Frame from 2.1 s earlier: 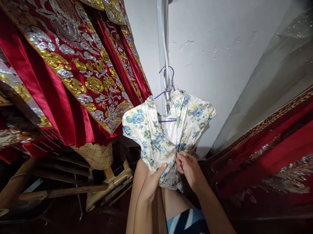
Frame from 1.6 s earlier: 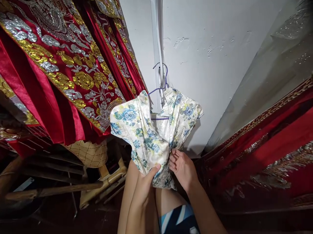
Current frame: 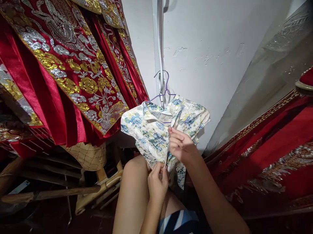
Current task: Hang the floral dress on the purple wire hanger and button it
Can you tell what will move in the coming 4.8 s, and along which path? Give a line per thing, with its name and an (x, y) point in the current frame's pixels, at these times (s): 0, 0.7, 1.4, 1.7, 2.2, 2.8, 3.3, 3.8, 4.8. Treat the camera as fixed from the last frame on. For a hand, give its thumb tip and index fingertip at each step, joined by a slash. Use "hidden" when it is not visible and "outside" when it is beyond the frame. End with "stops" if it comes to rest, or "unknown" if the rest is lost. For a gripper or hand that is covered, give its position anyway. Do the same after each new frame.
floral dress: (165, 133) (169, 134) (168, 132) (166, 132) (168, 131) (162, 132) (173, 159) (179, 160) (161, 150)
left hand: (166, 168)/(166, 174) (158, 143)/(159, 141) (162, 113)/(164, 115) (167, 113)/(166, 118) (171, 111)/(170, 118) (117, 113)/(119, 118) (158, 134)/(159, 137) (175, 136)/(178, 126) (138, 146)/(139, 152)
right hand: (170, 128)/(172, 129) (163, 108)/(163, 108) (168, 114)/(165, 119) (168, 115)/(168, 120) (172, 114)/(172, 122) (172, 145)/(176, 152) (175, 159)/(179, 167) (181, 142)/(178, 149) (178, 123)/(177, 126)

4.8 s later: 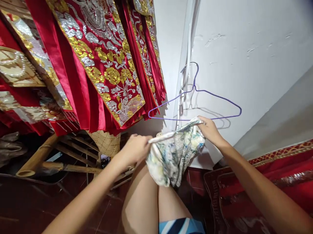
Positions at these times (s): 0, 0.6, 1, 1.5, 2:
floral dress: (175, 151) (172, 139) (171, 140) (170, 143) (165, 140)
left hand: (152, 142)/(152, 149) (139, 107)/(145, 107) (138, 111)/(144, 107) (136, 114)/(141, 111) (132, 110)/(137, 106)
right hand: (197, 124)/(196, 127) (199, 130)/(199, 131) (199, 130)/(199, 131) (197, 128)/(199, 131) (192, 129)/(195, 133)

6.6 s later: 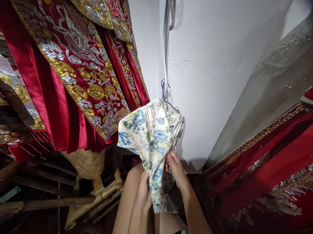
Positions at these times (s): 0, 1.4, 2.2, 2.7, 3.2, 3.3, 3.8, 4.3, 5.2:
floral dress: (154, 148) (169, 142) (165, 140) (172, 161) (175, 177) (175, 164) (159, 153) (164, 149) (171, 146)
left hand: (152, 168)/(156, 165) (157, 145)/(157, 139) unknown
right hand: (166, 152)/(165, 160) (166, 118)/(164, 124) (166, 146)/(166, 154) (177, 158)/(176, 165) (173, 156)/(169, 156) (178, 130)/(170, 125) (180, 127)/(185, 130) (188, 124)/(192, 106) unknown

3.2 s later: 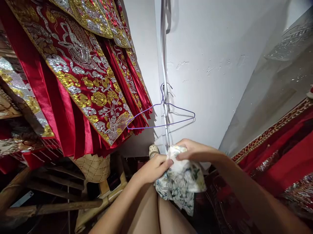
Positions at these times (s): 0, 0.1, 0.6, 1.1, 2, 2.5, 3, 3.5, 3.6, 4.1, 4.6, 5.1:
floral dress: (180, 179) (179, 166) (163, 155) (168, 151) (175, 147) (179, 142) (150, 191) (167, 144) (167, 137) (163, 144) (170, 151) (171, 149)
purple wire hanger: (162, 114) (162, 114) (162, 114) (162, 114) (164, 102) (162, 95) (131, 150) (179, 101) (176, 95) (169, 110) stops
left hand: (173, 161)/(169, 168) (165, 165)/(158, 170) (136, 144)/(136, 147) (140, 120)/(144, 120) (151, 108)/(153, 104) (142, 111)/(141, 116) (145, 116)/(158, 126) (138, 129)/(152, 131) (149, 138)/(153, 136) (165, 167)/(160, 157) (172, 176)/(167, 166) (169, 173)/(160, 162)
right hand: (177, 157)/(173, 158) (181, 131)/(172, 126) (182, 128)/(188, 131) (191, 124)/(194, 106) unknown

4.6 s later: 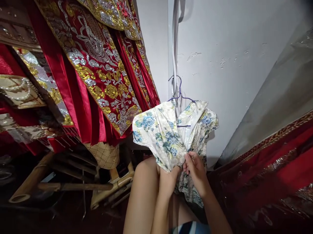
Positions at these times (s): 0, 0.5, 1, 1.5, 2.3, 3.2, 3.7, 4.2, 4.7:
floral dress: (177, 144) (177, 143) (181, 140) (185, 140) (173, 135) (189, 185) (179, 169) (173, 154) (172, 146)
left hand: (178, 167)/(174, 158) (176, 165)/(166, 154) (181, 157)/(184, 158) (180, 138)/(179, 129) (139, 118)/(138, 121) (203, 158)/(207, 159) (176, 154)/(176, 157) (154, 152)/(145, 160) (154, 111)/(156, 112)
right hand: (186, 155)/(185, 160) (191, 159)/(192, 167) (184, 145)/(183, 152) (186, 110)/(184, 115) (184, 141)/(185, 147) (196, 138)/(182, 150) (180, 152)/(176, 149) (183, 119)/(183, 122) (193, 127)/(197, 132)

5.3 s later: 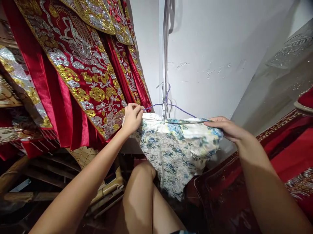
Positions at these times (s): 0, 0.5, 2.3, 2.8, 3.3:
floral dress: (174, 150) (169, 147) (158, 151) (155, 156) (155, 153)
left hand: (143, 111)/(145, 112) (145, 128)/(145, 124) unknown
right hand: (204, 123)/(205, 125) (181, 117)/(179, 114) (171, 169)/(171, 180) (167, 160)/(167, 171) (172, 161)/(173, 170)

